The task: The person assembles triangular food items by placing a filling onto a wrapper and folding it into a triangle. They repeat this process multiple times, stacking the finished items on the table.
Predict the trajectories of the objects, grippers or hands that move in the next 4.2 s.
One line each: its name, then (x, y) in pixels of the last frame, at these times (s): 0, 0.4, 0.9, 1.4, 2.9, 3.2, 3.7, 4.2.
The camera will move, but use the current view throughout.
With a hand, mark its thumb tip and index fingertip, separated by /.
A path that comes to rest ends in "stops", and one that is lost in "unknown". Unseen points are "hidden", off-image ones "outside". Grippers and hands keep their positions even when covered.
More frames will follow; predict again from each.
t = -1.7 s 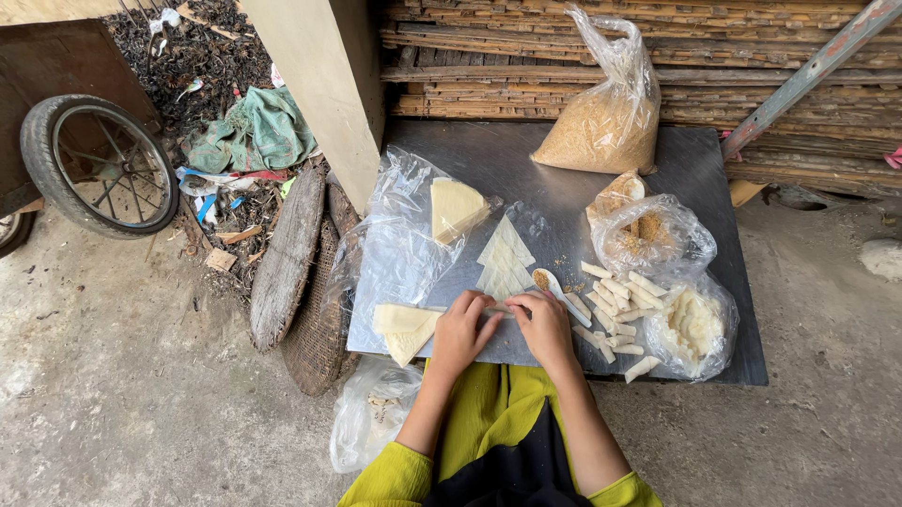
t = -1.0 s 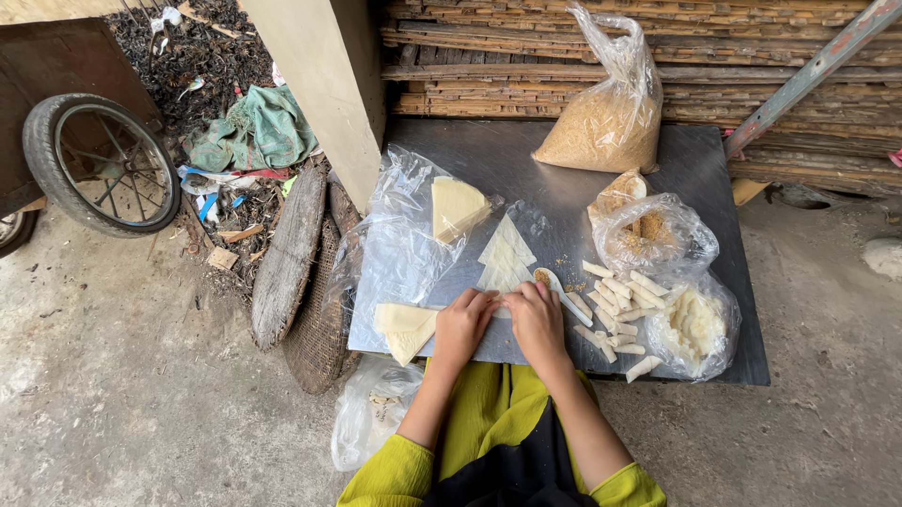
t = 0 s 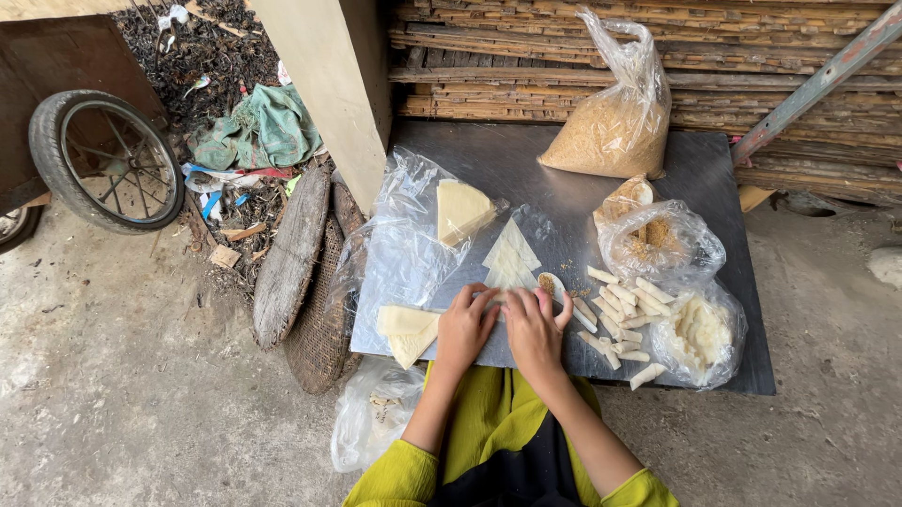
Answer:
white soup spoon: (557, 290) (557, 290) (557, 290) (570, 295) (591, 270) (675, 239) (680, 238) (546, 302)
triangular pastry wrapper: (502, 293) (528, 268) (555, 266) hidden (567, 320) stops
left hand: (495, 309)/(495, 291) (497, 316)/(495, 306) (502, 314)/(499, 311) stops
right hand: (504, 311)/(509, 294) (507, 282)/(511, 258) (553, 273)/(562, 264) (570, 315)/(590, 300) (600, 283)/(602, 276) (686, 243)/(686, 245) (701, 243)/(691, 245) (557, 301)/(555, 295)

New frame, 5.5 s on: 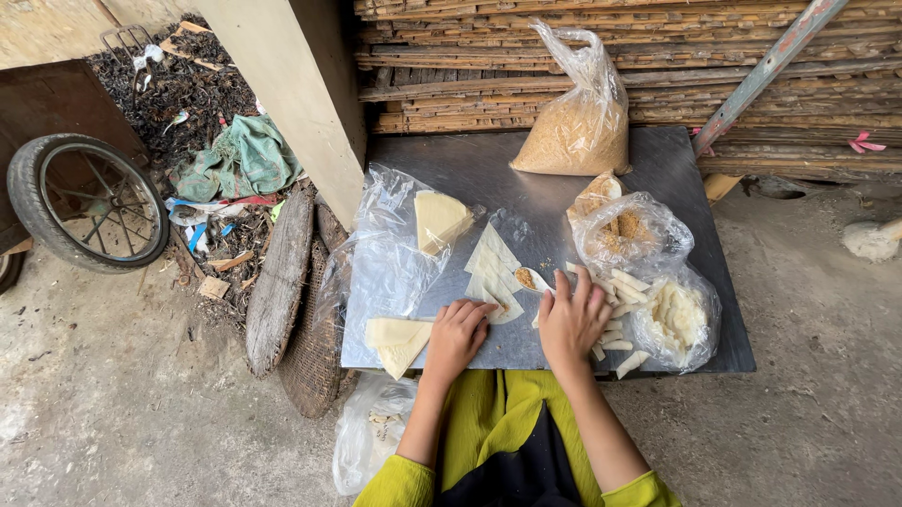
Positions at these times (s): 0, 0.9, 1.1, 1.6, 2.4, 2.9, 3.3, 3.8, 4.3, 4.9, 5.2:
white soup spoon: (536, 282) (552, 290) stops
triangular pastry wrapper: (495, 304) (492, 303) (491, 298) (492, 290) (491, 292) (489, 287) (489, 283) (487, 281) (486, 274) (501, 249) (546, 249)
left hand: (485, 323)/(493, 306) (485, 313)/(485, 307) (483, 298)/(481, 296) (487, 288)/(484, 287) (486, 300)/(485, 295) (487, 291)/(484, 287) (487, 289)/(485, 283) (482, 288)/(482, 275) (483, 291)/(480, 269) (478, 301)/(476, 288) (480, 299)/(476, 292)
right hand: (549, 294)/(560, 280) (497, 325)/(498, 301) (497, 305)/(497, 298) (496, 289)/(500, 286) (496, 302)/(495, 291) (495, 295)/(496, 289) (496, 293)/(495, 284) (499, 285)/(492, 279) (493, 279)/(491, 268) (503, 251)/(497, 243) (554, 255)/(558, 252)

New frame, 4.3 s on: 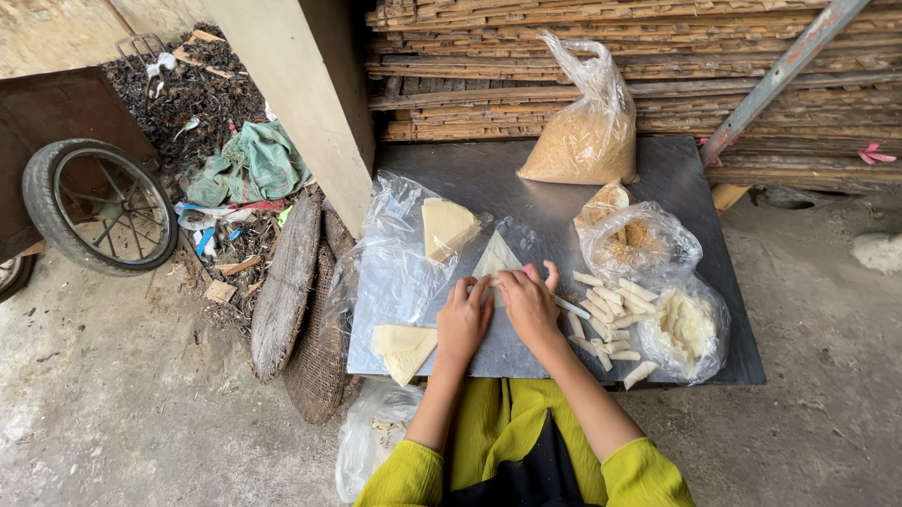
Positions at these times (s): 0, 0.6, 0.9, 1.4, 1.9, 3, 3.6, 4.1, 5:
white soup spoon: (564, 303) (564, 303) (564, 303) (533, 287) (507, 276) (548, 273) (561, 281) stops
triangular pastry wrapper: (493, 280) (508, 255) (553, 256) (562, 259) stops
triangular pastry wrapper: (495, 262) (495, 262) (495, 262) (495, 262) (495, 262) (495, 262) (498, 279) (503, 279) (497, 270)
left hand: (490, 298)/(487, 275) (485, 308)/(483, 294) (487, 305)/(483, 298) (479, 301)/(472, 289) (476, 302)/(474, 288) (480, 298)/(478, 291) (482, 297)/(481, 290) (492, 306)/(497, 291) (488, 274)/(485, 268)
right hand: (500, 285)/(498, 275) (510, 257)/(505, 250) (562, 262)/(565, 259) (547, 287)/(553, 285) (531, 285)/(521, 272) (519, 295)/(527, 288) (506, 298)/(510, 281) (511, 293)/(511, 286) (498, 268)/(500, 267)

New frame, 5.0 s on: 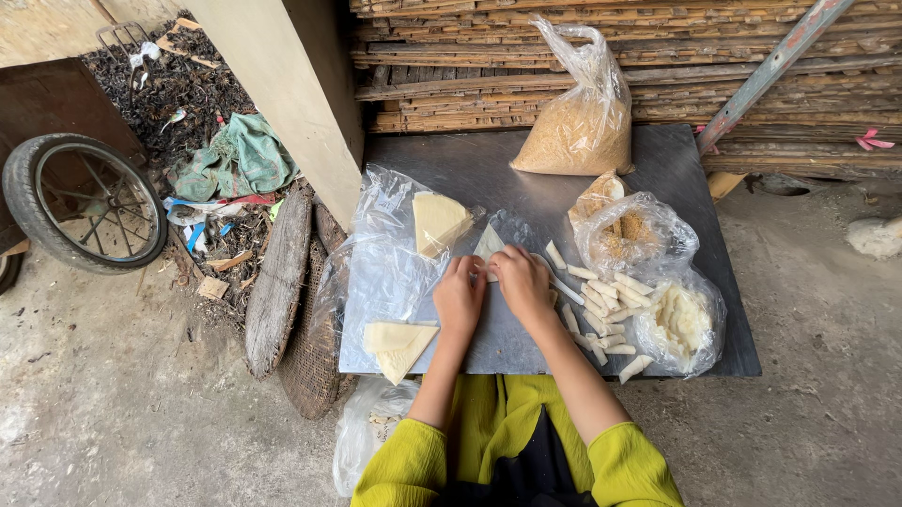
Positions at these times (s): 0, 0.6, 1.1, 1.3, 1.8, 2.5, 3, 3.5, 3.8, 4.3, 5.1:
white soup spoon: (555, 282) (555, 282) (555, 282) (555, 282) (555, 282) (555, 282) (555, 282) (555, 282) (549, 276) (539, 267) (674, 234)
triangular pastry wrapper: (489, 269) (490, 271) (491, 267) (491, 266) (488, 259) (486, 256) (487, 252) (485, 242) (528, 219) (558, 240) (558, 240)
right hand: (491, 265)/(494, 264) (497, 272)/(496, 269) (506, 275)/(497, 267) (501, 273)/(497, 271) (501, 267)/(495, 264) (492, 267)/(493, 256) (490, 256)/(491, 253) (487, 253)/(490, 230) (528, 227)/(531, 214) (564, 277)/(571, 277) (683, 232)/(683, 233)

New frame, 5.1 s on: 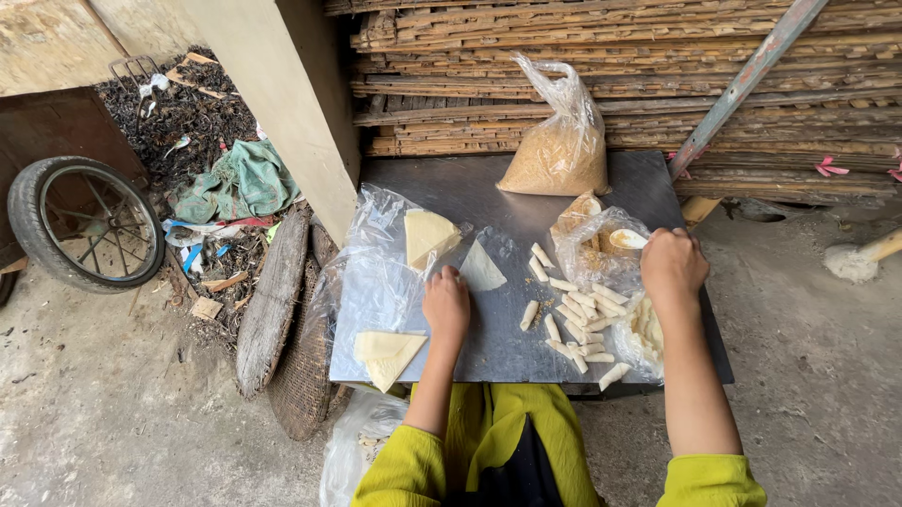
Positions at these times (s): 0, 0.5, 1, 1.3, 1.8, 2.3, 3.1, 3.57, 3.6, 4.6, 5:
white soup spoon: (631, 241) (627, 241) (626, 241) (632, 248) (539, 318) (467, 357) (468, 359) (465, 360) (466, 360) (504, 343) (504, 343)
triangular pastry wrapper: (481, 269) (481, 269) (481, 269) (491, 266) (466, 345) (455, 357) (455, 357) (453, 356) (454, 357) (455, 354) (452, 350)
left hand: (461, 283)/(455, 275) (456, 274)/(449, 272) (461, 273)/(448, 258) (482, 248)/(479, 238) (449, 352)/(444, 347) (439, 378)/(434, 352) (440, 373)/(441, 370) (442, 370)/(441, 366) (442, 370)/(441, 366) (443, 390)/(446, 369) (446, 382)/(444, 373)
right hand: (651, 244)/(651, 245) (639, 243)/(637, 240) (649, 242)/(643, 244) (660, 252)/(651, 249) (567, 327)/(557, 320) (491, 363)/(487, 353) (493, 371)/(489, 357) (491, 372)/(487, 359) (490, 372)/(487, 359) (472, 379)/(475, 367) (456, 383)/(457, 361)

